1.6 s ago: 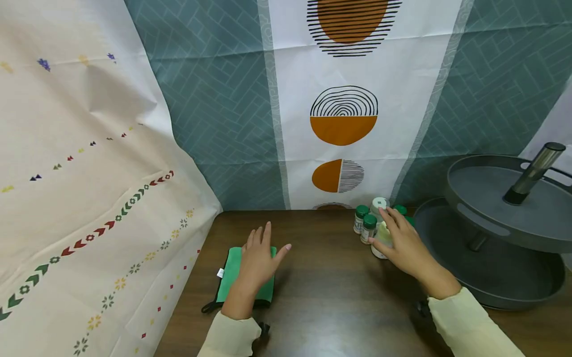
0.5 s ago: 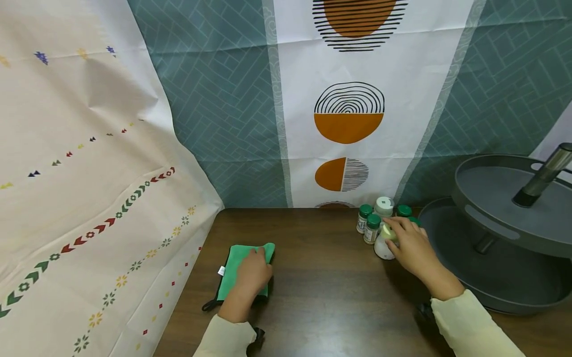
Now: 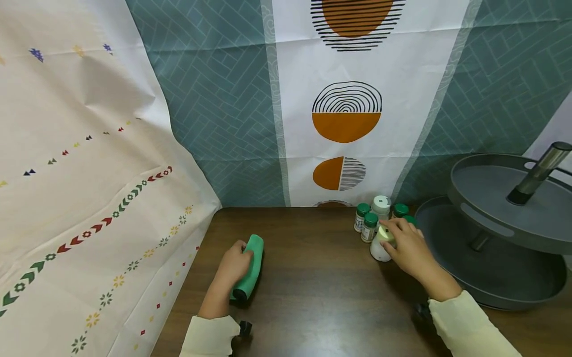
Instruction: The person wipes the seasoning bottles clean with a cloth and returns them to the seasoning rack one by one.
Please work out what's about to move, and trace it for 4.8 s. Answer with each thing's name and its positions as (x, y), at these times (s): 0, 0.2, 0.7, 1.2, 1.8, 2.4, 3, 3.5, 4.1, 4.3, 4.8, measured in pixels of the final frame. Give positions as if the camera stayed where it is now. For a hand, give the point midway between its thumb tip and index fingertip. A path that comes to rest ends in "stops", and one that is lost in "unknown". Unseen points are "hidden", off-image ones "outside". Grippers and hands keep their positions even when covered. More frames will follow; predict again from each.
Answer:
green cleaning cloth: (251, 270) (248, 267) (244, 268) (245, 271) (261, 260) (297, 258) (320, 267) (313, 268) (311, 275) stops
white seasoning bottle with pale yellow-green cap: (382, 244) (382, 244) (382, 244) (382, 245) (380, 245) (355, 252) (346, 253) (351, 258) (354, 255) (350, 263) (351, 256)
left hand: (247, 250) (236, 248) (226, 253) (231, 262) (242, 252) (283, 247) (319, 248) (320, 243) (324, 260) (324, 258) (321, 255)
right hand: (379, 232) (380, 232) (380, 235) (383, 237) (381, 239) (352, 244) (338, 248) (339, 250) (337, 254) (334, 262) (340, 259)

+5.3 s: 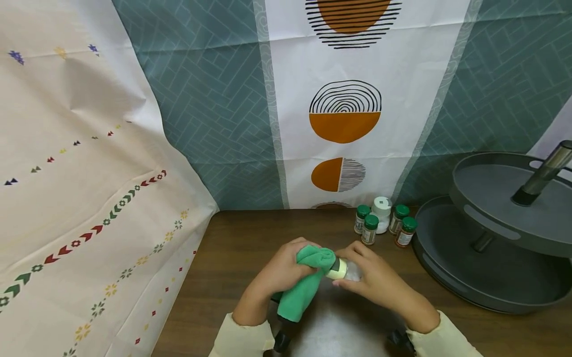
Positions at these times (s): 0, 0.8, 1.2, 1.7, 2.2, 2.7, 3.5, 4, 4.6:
green cleaning cloth: (307, 282) (305, 283) (306, 276) (320, 259) (342, 274) (319, 258) (331, 270) (322, 262) (333, 274)
white seasoning bottle with pale yellow-green cap: (345, 271) (347, 264) (345, 266) (349, 268) (362, 245) (344, 268) (360, 250) (349, 259) (361, 250)
left hand: (322, 262) (320, 263) (316, 252) (323, 245) (345, 264) (322, 245) (336, 255) (326, 247) (338, 263)
right hand: (332, 270) (333, 264) (332, 266) (341, 246) (359, 225) (341, 243) (364, 225) (347, 237) (364, 228)

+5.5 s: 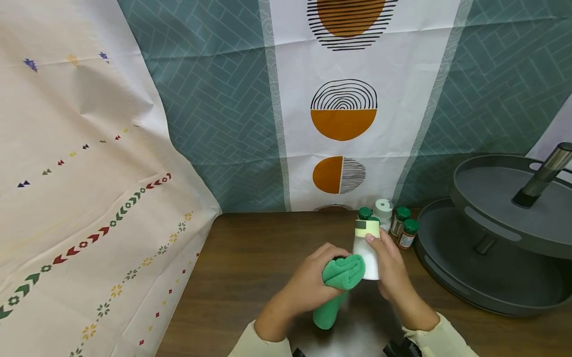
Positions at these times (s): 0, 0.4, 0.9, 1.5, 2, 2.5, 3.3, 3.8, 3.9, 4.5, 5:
green cleaning cloth: (341, 281) (323, 259) (338, 276) (321, 258) (341, 280) (326, 263) (343, 281) (322, 260) (319, 259) (340, 278) (337, 276)
white seasoning bottle with pale yellow-green cap: (366, 249) (348, 260) (364, 250) (346, 260) (364, 250) (349, 260) (365, 247) (348, 260) (344, 263) (373, 241) (366, 238)
left hand: (347, 272) (325, 244) (346, 267) (323, 246) (349, 271) (328, 250) (350, 273) (325, 247) (321, 244) (346, 267) (336, 251)
right hand: (363, 231) (348, 238) (362, 233) (346, 239) (363, 230) (350, 235) (369, 227) (348, 236) (343, 240) (376, 225) (370, 228)

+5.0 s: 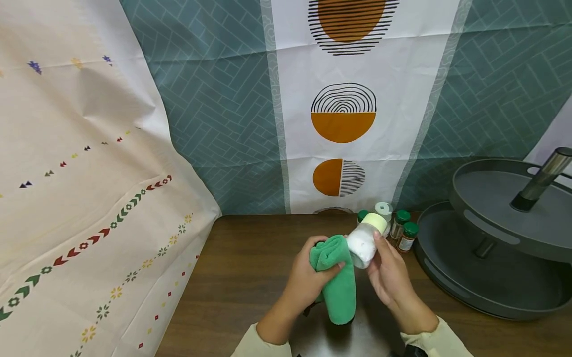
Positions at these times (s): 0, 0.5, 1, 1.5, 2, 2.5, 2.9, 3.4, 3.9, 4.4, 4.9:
green cleaning cloth: (337, 278) (330, 273) (337, 282) (330, 275) (337, 284) (332, 277) (336, 285) (334, 281) (334, 283) (319, 284) (309, 286)
white seasoning bottle with pale yellow-green cap: (366, 240) (361, 241) (365, 236) (363, 240) (365, 236) (362, 239) (365, 236) (361, 240) (365, 236) (393, 218) (459, 189)
left hand: (336, 252) (328, 245) (342, 259) (331, 248) (342, 261) (332, 252) (340, 262) (338, 257) (334, 256) (318, 255) (306, 257)
right hand: (369, 229) (361, 235) (367, 232) (364, 235) (366, 231) (364, 234) (367, 232) (362, 234) (367, 232) (396, 212) (461, 182)

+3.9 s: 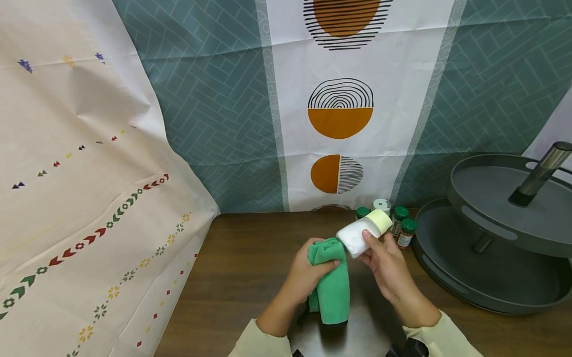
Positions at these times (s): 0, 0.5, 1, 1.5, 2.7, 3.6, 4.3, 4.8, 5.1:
green cleaning cloth: (332, 281) (318, 281) (307, 284) (307, 289) (306, 294) stops
white seasoning bottle with pale yellow-green cap: (363, 233) (391, 215) (457, 184) (507, 173) hidden (514, 200) (520, 200) stops
left hand: (332, 253) (316, 252) (304, 255) (305, 262) (307, 265) stops
right hand: (365, 229) (393, 209) (459, 178) (508, 167) unknown

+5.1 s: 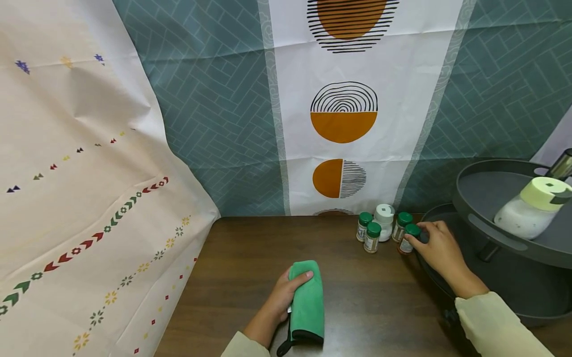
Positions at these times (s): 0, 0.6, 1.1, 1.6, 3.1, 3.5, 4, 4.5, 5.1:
green cleaning cloth: (307, 301) (308, 299) (310, 290) (315, 287) (320, 286) (322, 291) (322, 285) (323, 288) (325, 279)
small green-capped jar of red-brown spice: (408, 239) (410, 232) (393, 250) (371, 260) (362, 269) (365, 264) (361, 270) (365, 261) (364, 263)
left hand: (308, 272) (307, 269) (311, 260) (324, 257) (334, 263) (337, 268) (335, 262) (336, 265) (336, 254)
right hand: (410, 231) (413, 225) (385, 236) (358, 253) (346, 269) (349, 265) (345, 271) (349, 261) (348, 265)

